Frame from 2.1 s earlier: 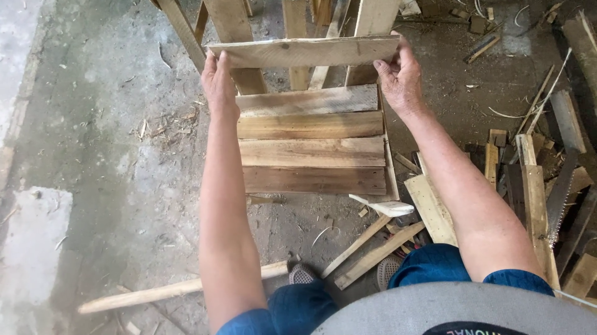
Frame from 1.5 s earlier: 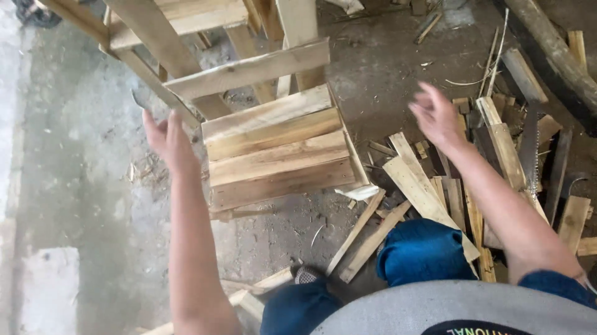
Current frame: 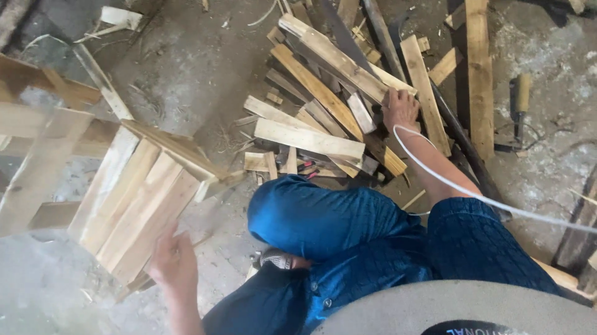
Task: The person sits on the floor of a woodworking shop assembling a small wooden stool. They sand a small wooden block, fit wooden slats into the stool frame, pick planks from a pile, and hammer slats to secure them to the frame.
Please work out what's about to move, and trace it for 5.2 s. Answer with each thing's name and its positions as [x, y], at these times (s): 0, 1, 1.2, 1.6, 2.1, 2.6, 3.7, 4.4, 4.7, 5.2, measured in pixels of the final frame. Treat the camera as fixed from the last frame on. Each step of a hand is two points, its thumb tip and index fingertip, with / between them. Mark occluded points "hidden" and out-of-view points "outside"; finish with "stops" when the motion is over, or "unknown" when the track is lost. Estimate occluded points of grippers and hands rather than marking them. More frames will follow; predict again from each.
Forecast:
wide whitish wooden slat: [309, 140] [309, 140] [309, 140] [309, 140] [309, 140] [309, 140] [309, 140] [302, 129] [307, 131] [331, 120]
long weathered tan plank: [338, 61] [342, 101] [342, 101] [342, 101] [342, 101] [338, 102] [359, 102] stops
thick orange-yellow plank: [322, 95] [322, 95] [322, 95] [322, 95] [322, 95] [341, 112] [332, 105] stops
narrow light-brown plank: [424, 93] [419, 76] [421, 77] [432, 84] [451, 116] stops
left hand: [181, 237]/[170, 223] [169, 248]/[159, 235] [164, 249]/[155, 239] [164, 247]/[154, 237] [155, 255]/[146, 251] [144, 261]/[139, 249] [144, 269]/[135, 259] stops
right hand: [386, 108]/[390, 92] [420, 125]/[431, 112] [424, 129]/[435, 116] [439, 126]/[441, 116] [397, 162]/[401, 155] [378, 173]/[382, 157] [367, 154]/[372, 134] [342, 167]/[342, 136] [351, 159]/[350, 135] [369, 163]/[373, 135]

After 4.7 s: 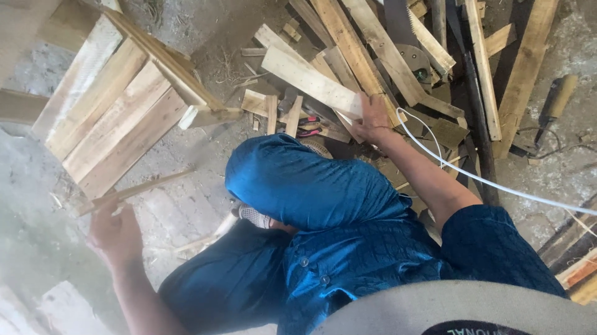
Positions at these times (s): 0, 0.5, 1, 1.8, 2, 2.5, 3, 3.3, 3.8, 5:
brown wooden slat with dark knot: [326, 72] [326, 72] [326, 72] [326, 72] [326, 72] [326, 72] [326, 72] [326, 72] [326, 72] [317, 92]
wide whitish wooden slat: [313, 83] [341, 74] [349, 72] [338, 74] [338, 74] [340, 67] [321, 72] [300, 63] [329, 52] [337, 67]
long narrow pale plank: [275, 42] [275, 42] [275, 42] [349, 56] [349, 62] [322, 72] stops
left hand: [127, 211]/[117, 199] [126, 213]/[118, 201] [128, 210]/[118, 198] [137, 204]/[130, 189] [135, 200]/[130, 184] [139, 209]/[129, 198] [138, 215]/[126, 203] [151, 204]/[144, 186] [152, 193]/[143, 179] [154, 193]/[141, 177]
right hand: [357, 120]/[360, 93] [376, 126]/[386, 96] [354, 124]/[360, 102] [385, 103]/[388, 78] [367, 117]/[367, 97] [373, 105]/[368, 88] [355, 106]/[345, 88] [340, 103]/[330, 82] [359, 93]/[350, 73] [357, 90]/[360, 83]

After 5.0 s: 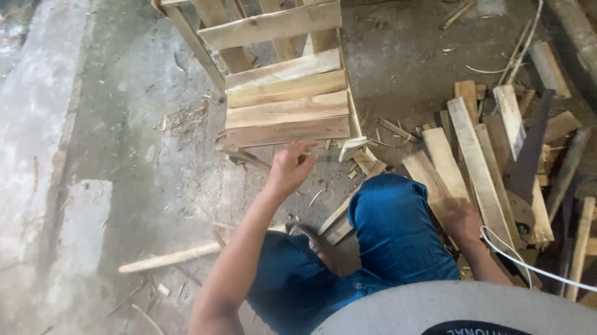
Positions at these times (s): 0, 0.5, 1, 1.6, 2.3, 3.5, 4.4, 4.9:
brown wooden slat with dark knot: [429, 186] [383, 100] [289, 62] [229, 11] [230, 10] [231, 12] [255, 9] [255, 9]
left hand: [315, 159]/[318, 144] [338, 84]/[334, 68] [231, 77]/[227, 68] [184, 34]/[175, 22] [184, 27]/[177, 22] [182, 25]/[169, 20] [182, 69]/[166, 58] [241, 115]/[245, 100]
right hand: [452, 208]/[456, 205] [439, 118]/[424, 94] [378, 57]/[374, 39] [303, 4]/outside [299, 1]/outside outside [374, 29]/[379, 21] [362, 39]/[368, 30]

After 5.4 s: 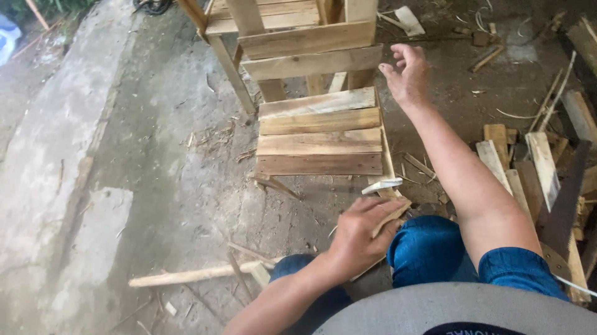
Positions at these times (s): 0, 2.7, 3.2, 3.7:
brown wooden slat with dark knot: [307, 40] hidden [273, 181] [249, 191]
greenish wooden slat: [261, 275] [259, 279] [215, 275] [209, 219]
left hand: [396, 223]/[403, 199] [276, 279]/[259, 280] [231, 277]/[228, 272] [217, 221]/[214, 214]

